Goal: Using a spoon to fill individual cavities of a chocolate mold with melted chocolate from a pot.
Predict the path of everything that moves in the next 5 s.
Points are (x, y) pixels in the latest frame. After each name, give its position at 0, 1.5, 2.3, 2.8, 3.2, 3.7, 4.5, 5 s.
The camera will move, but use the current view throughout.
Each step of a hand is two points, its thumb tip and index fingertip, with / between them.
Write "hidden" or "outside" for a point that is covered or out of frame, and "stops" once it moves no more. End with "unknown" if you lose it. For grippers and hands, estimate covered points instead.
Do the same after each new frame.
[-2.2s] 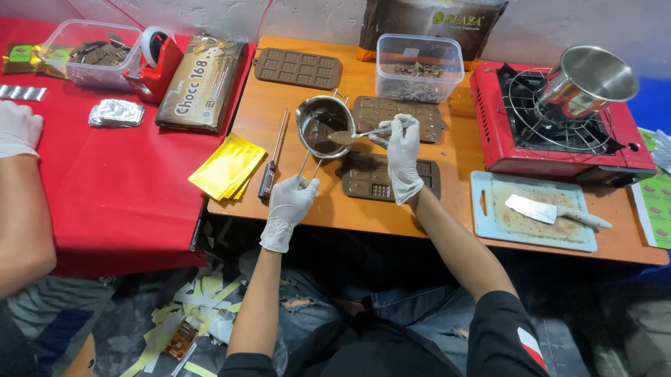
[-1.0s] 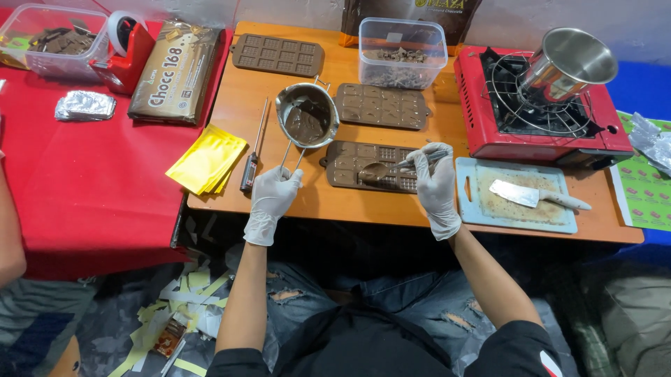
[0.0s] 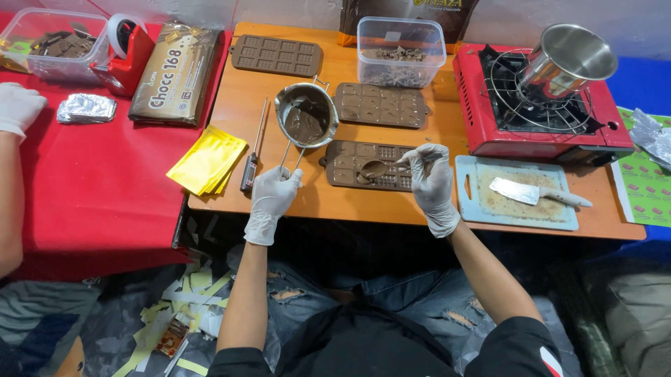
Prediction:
right hand: (415, 151)/(419, 153) (410, 155)/(413, 159) (401, 157)/(404, 160) (407, 156)/(408, 159) (407, 157)/(410, 159) (405, 156)/(408, 157) (397, 149)/(397, 148) (389, 151)/(388, 149)

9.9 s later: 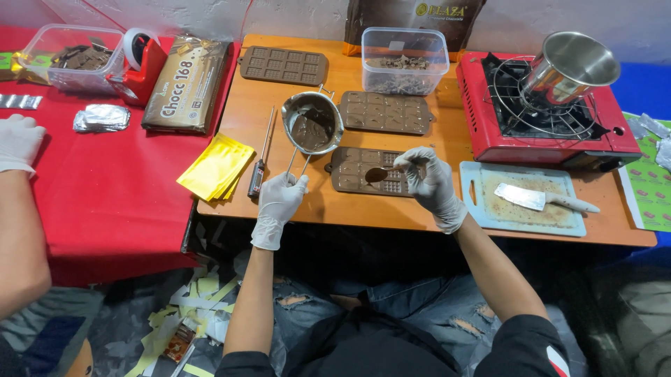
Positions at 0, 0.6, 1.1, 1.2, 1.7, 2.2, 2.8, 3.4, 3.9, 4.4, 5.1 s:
chocolate-coated metal spoon: (395, 168) (392, 171) (397, 173) (398, 172) (394, 170) (392, 170) (396, 171) (398, 169) (399, 167) (380, 146) (341, 123)
right hand: (398, 158)/(402, 159) (396, 159)/(400, 161) (397, 161)/(401, 162) (399, 159)/(403, 162) (396, 159)/(400, 160) (390, 161)/(395, 162) (399, 159)/(402, 160) (404, 161)/(409, 162) (416, 154)/(416, 157) (413, 128)/(414, 131) (351, 109)/(352, 105)

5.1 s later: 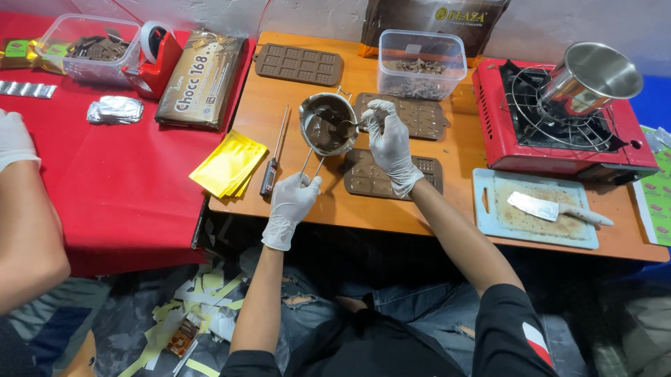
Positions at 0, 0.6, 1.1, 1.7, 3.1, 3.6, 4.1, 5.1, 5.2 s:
chocolate-coated metal spoon: (359, 125) (356, 129) (358, 132) (354, 133) (373, 131) (435, 147) (439, 152) stops
right hand: (370, 112)/(372, 107) (373, 111)/(372, 108) (380, 109)/(378, 108) (374, 110)/(372, 113) (406, 113)/(407, 115) (468, 131)/(474, 135) (466, 137)/(472, 138) (454, 140)/(457, 143) (451, 142)/(455, 144)

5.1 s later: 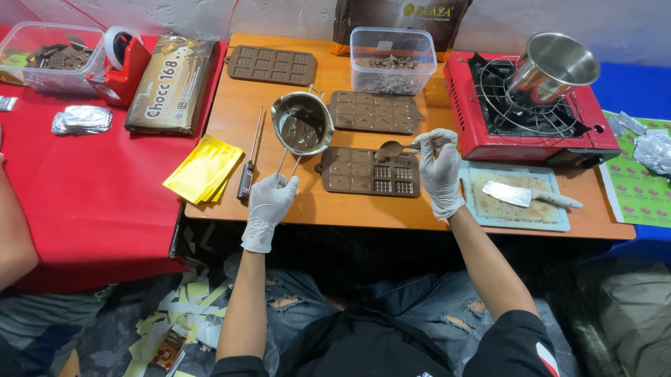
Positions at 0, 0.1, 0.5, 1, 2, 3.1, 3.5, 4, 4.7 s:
right hand: (425, 133)/(428, 135) (422, 134)/(426, 136) (421, 134)/(424, 137) (424, 132)/(427, 135) (424, 132)/(425, 135) (424, 129)/(428, 126) (424, 127)/(428, 125) (421, 125)/(424, 122) (421, 124)/(424, 121)

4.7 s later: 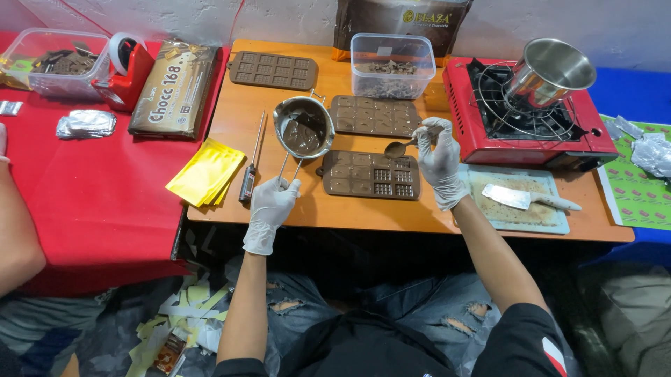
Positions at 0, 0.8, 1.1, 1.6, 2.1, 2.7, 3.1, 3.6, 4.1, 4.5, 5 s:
chocolate-coated metal spoon: (413, 141) (413, 145) (412, 147) (406, 147) (404, 147) (410, 147) (412, 146) (410, 145) (414, 145) (382, 138) (333, 133)
right hand: (421, 127)/(424, 125) (423, 130)/(425, 128) (421, 132)/(424, 129) (415, 132)/(418, 131) (415, 133)/(417, 131) (419, 132)/(421, 130) (421, 131)/(424, 130) (423, 129)/(424, 128) (441, 128)/(442, 130) (406, 123)/(413, 125) (345, 125)/(349, 123)

